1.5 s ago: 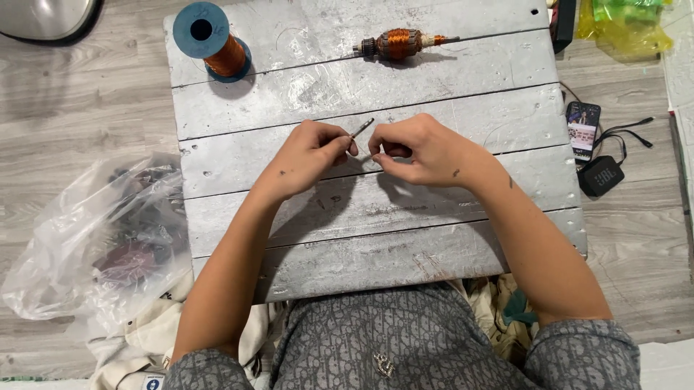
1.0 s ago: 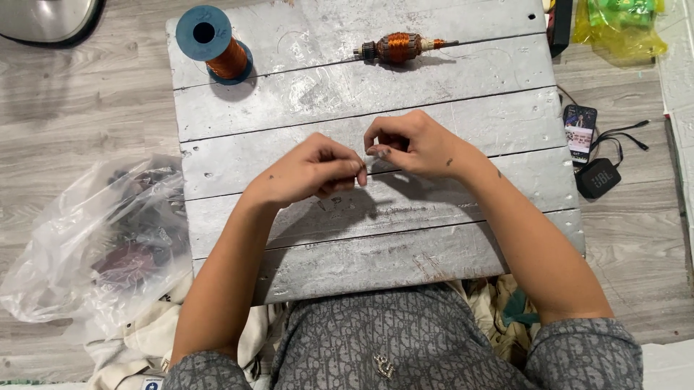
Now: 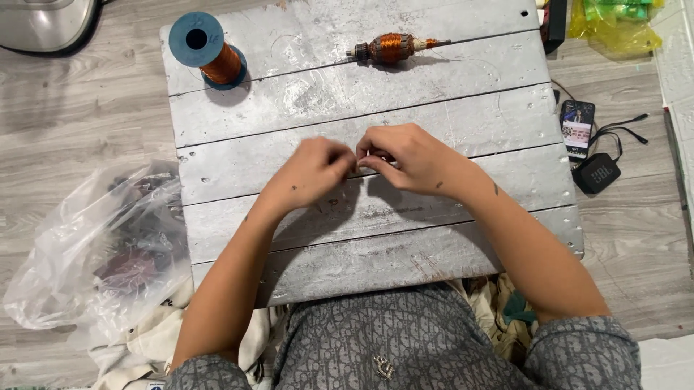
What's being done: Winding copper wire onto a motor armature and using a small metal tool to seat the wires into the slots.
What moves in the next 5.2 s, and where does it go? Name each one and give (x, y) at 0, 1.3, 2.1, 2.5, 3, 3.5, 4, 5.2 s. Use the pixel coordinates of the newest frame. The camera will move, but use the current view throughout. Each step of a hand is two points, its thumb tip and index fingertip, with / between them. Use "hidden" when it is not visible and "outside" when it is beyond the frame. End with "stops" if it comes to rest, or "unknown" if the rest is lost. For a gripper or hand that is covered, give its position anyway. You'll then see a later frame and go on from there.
thin metal tool with orange handle: (356, 165) (340, 135) (355, 164) (355, 173) (342, 160) (364, 181) (341, 153) (352, 155)
left hand: (351, 156)/(354, 172) (335, 141)/(341, 159) (349, 165)/(357, 185) (351, 173)/(363, 186) (338, 164)/(355, 177) (362, 181)/(364, 203) (338, 156)/(349, 170) (348, 158)/(361, 159)
right hand: (362, 159)/(362, 158) (369, 161)/(362, 160) (366, 157)/(361, 154) (358, 163)/(359, 166) (366, 162)/(364, 161) (363, 163)/(365, 164) (368, 165)/(367, 165) (363, 170)/(362, 173)

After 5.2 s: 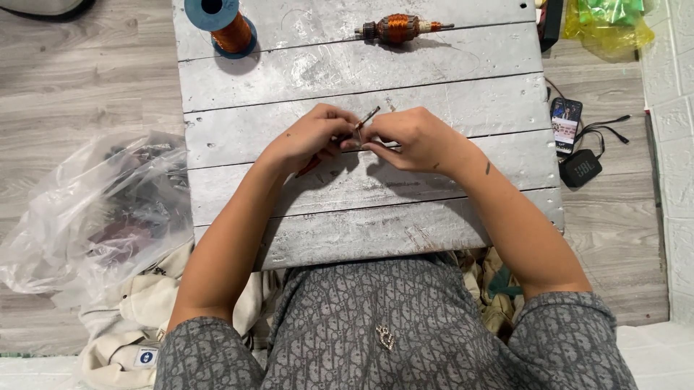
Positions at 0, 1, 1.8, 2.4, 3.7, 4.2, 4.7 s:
thin metal tool with orange handle: (356, 128) (354, 123) (355, 132) (363, 159) (351, 124) (367, 165) (365, 153)
left hand: (352, 130)/(364, 132) (347, 127)/(342, 95) (346, 132)/(343, 101) (359, 156)/(364, 129) (342, 128)/(336, 102) (360, 166)/(366, 137) (361, 156)/(365, 130)
right hand: (366, 141)/(365, 143) (371, 129)/(371, 129) (362, 144)/(361, 145) (363, 134)/(364, 136) (364, 144)/(361, 144) (364, 128)/(366, 130) (361, 129)/(363, 135)

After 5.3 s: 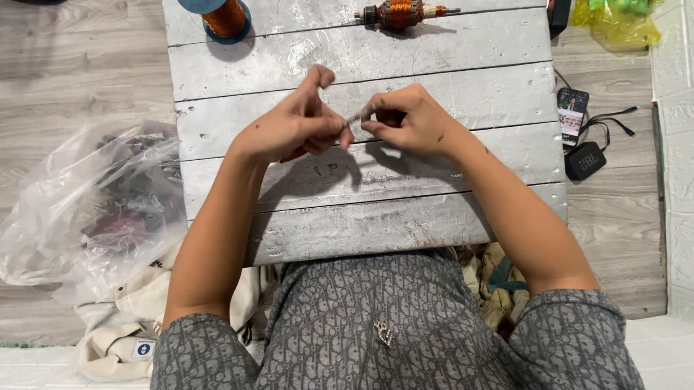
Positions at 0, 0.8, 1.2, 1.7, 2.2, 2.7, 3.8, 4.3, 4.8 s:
thin metal tool with orange handle: (348, 122) (340, 111) (359, 145) (358, 137) (353, 110) (360, 117) (373, 93) (374, 91) (381, 120)
left hand: (344, 127)/(328, 97) (337, 114)/(326, 81) (354, 147)/(352, 109) (352, 133)/(350, 104) (348, 115)/(330, 88) (357, 123)/(340, 96) (361, 113)/(370, 94) (363, 90)/(366, 87) (373, 108)/(363, 116)
right hand: (363, 127)/(362, 129) (360, 136)/(357, 137) (361, 126)/(363, 127) (359, 139)/(363, 141) (360, 119)/(374, 125) (364, 122)/(356, 116) (390, 89)/(392, 85) (381, 92)/(383, 87) (384, 91)/(386, 91)

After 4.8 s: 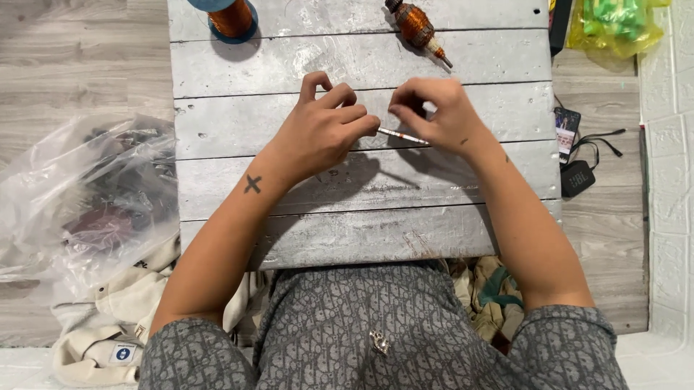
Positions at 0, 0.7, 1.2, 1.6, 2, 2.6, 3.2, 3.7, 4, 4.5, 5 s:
thin metal tool with orange handle: (385, 131) (366, 102) (381, 145) (365, 118) (358, 100) (356, 87) (375, 111) (373, 152) (372, 151) (361, 101) (371, 126)
left hand: (377, 118)/(367, 126) (342, 99)/(347, 113) (345, 146)/(353, 152) (333, 125)/(338, 129) (347, 106)/(336, 116) (340, 97)/(340, 104) (358, 119)/(363, 128) (353, 152)/(348, 167) (360, 155)/(350, 165) (352, 104)/(352, 127) (357, 125)/(368, 145)
right hand: (389, 102)/(390, 102) (379, 117)/(369, 119) (381, 118)/(388, 116) (370, 130)/(380, 130) (367, 129)/(371, 126) (372, 118)/(374, 119) (392, 120)/(387, 122) (378, 119)/(383, 122) (373, 128)/(376, 128) (377, 120)/(380, 123) (381, 116)/(379, 117)

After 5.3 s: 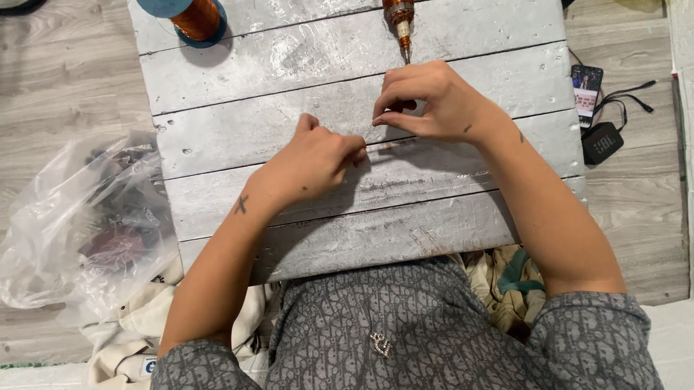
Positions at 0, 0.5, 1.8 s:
thin metal tool with orange handle: (371, 148) (359, 126) (360, 135)
left hand: (351, 157)/(356, 165) (350, 125)/(361, 142) (342, 144)/(341, 151)

